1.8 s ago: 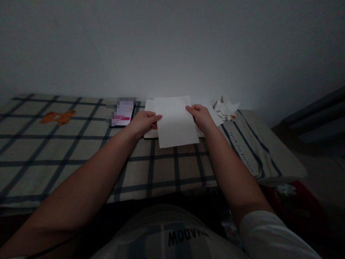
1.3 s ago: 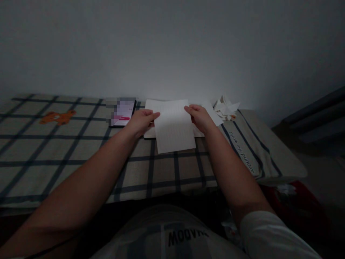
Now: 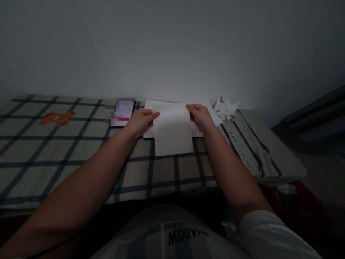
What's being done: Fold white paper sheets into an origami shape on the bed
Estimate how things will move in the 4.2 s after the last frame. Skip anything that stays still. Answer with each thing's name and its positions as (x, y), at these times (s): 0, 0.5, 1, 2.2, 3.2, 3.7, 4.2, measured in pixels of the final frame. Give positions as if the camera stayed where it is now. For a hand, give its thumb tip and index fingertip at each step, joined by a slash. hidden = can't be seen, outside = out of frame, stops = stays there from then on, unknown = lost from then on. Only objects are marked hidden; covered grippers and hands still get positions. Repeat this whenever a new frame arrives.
folded white lined paper: (172, 129) (172, 129) (174, 119) (169, 103) (164, 94) (169, 101) (169, 103)
left hand: (160, 114)/(153, 119) (158, 114)/(153, 118) (161, 116)/(156, 120) (156, 110)/(155, 113) (154, 109)/(152, 112) (156, 112)/(154, 115) (157, 113)/(154, 118)

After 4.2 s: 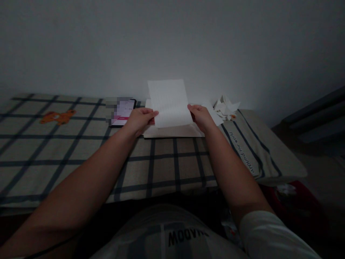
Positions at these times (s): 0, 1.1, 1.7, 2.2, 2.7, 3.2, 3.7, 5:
folded white lined paper: (170, 103) (172, 105) (176, 110) (176, 113) (176, 117) (174, 117) (173, 119) (174, 124)
left hand: (158, 113)/(155, 118) (160, 116)/(156, 119) (161, 118)/(158, 120) (161, 120)/(158, 122) (161, 118)/(158, 121) (161, 117)/(156, 120) (161, 116)/(154, 121) (163, 118)/(157, 122)

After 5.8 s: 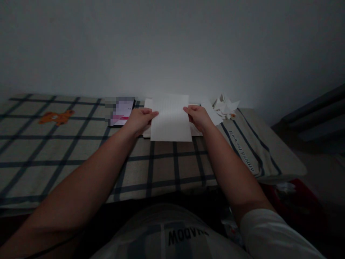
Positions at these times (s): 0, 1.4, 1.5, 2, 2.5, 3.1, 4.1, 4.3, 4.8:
folded white lined paper: (171, 118) (173, 123) (173, 124) (173, 123) (171, 121) (172, 121) (172, 128) (172, 128) (170, 126)
left hand: (159, 114)/(154, 118) (162, 118)/(156, 122) (162, 117)/(156, 122) (161, 117)/(156, 122) (160, 115)/(154, 120) (159, 114)/(158, 117) (156, 112)/(154, 112) stops
right hand: (182, 106)/(188, 113) (191, 105)/(189, 106) (191, 105)/(189, 106) (190, 105)/(190, 107) (187, 106)/(189, 105) (188, 106)/(189, 107) (186, 109)/(185, 111) (185, 108)/(185, 110) (183, 106)/(184, 109)

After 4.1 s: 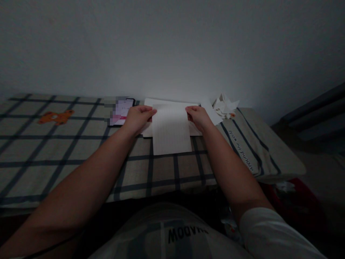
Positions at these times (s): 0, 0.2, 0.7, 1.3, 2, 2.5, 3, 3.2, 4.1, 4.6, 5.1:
folded white lined paper: (171, 128) (171, 127) (169, 126) (173, 119) (162, 108) (161, 102) (167, 110) (168, 111) (169, 115) (171, 118) (171, 120)
left hand: (156, 112)/(154, 112) (157, 112)/(154, 111) (155, 110)/(152, 110) (158, 113)/(154, 114) (147, 103)/(143, 105) (145, 102)/(143, 104) (152, 107)/(149, 109) (152, 108)/(149, 109) (154, 110)/(151, 110) (155, 112)/(152, 112) (157, 114)/(154, 114)
right hand: (185, 109)/(185, 111) (185, 108)/(185, 110) (183, 106)/(184, 109) (183, 107)/(186, 111) (179, 115)/(182, 116) (179, 113)/(185, 120) (181, 111)/(182, 114) (181, 111)/(184, 114) (183, 113)/(185, 111) (184, 111)/(187, 111) (185, 108)/(187, 107)

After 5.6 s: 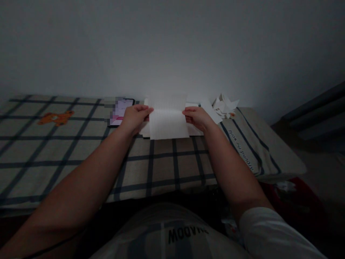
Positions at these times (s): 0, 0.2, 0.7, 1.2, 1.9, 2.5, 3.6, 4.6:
folded white lined paper: (168, 114) (168, 116) (167, 114) (169, 115) (167, 114) (161, 114) (170, 110) (162, 115)
left hand: (153, 110)/(150, 110) (153, 110)/(150, 110) (152, 109)/(149, 110) (154, 110)/(151, 110) (152, 110)/(150, 110) (152, 111)/(150, 112) (154, 113)/(149, 103) (160, 110)/(149, 96)
right hand: (182, 113)/(185, 111) (183, 115)/(184, 113) (183, 114)/(186, 114) (184, 110)/(189, 113) (185, 111)/(183, 107) (162, 141)/(162, 134) (195, 100)/(195, 102) (164, 127)/(161, 108)

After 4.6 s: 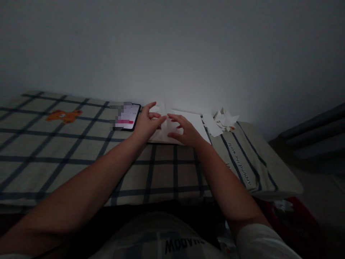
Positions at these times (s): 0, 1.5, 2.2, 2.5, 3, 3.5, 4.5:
folded white lined paper: (166, 123) (177, 128) (174, 131) (174, 132) (174, 136) stops
left hand: (165, 118)/(156, 103) (156, 117)/(152, 106) (173, 139)/(171, 124) (173, 143)/(173, 129) (170, 133)/(170, 124) (172, 126)/(170, 124) (173, 127)/(171, 127)
right hand: (168, 135)/(167, 116) (190, 115)/(190, 117) (189, 115)/(184, 119) (189, 114)/(186, 117) (194, 126)/(196, 126) (193, 128)/(197, 131) (192, 127)/(196, 132)

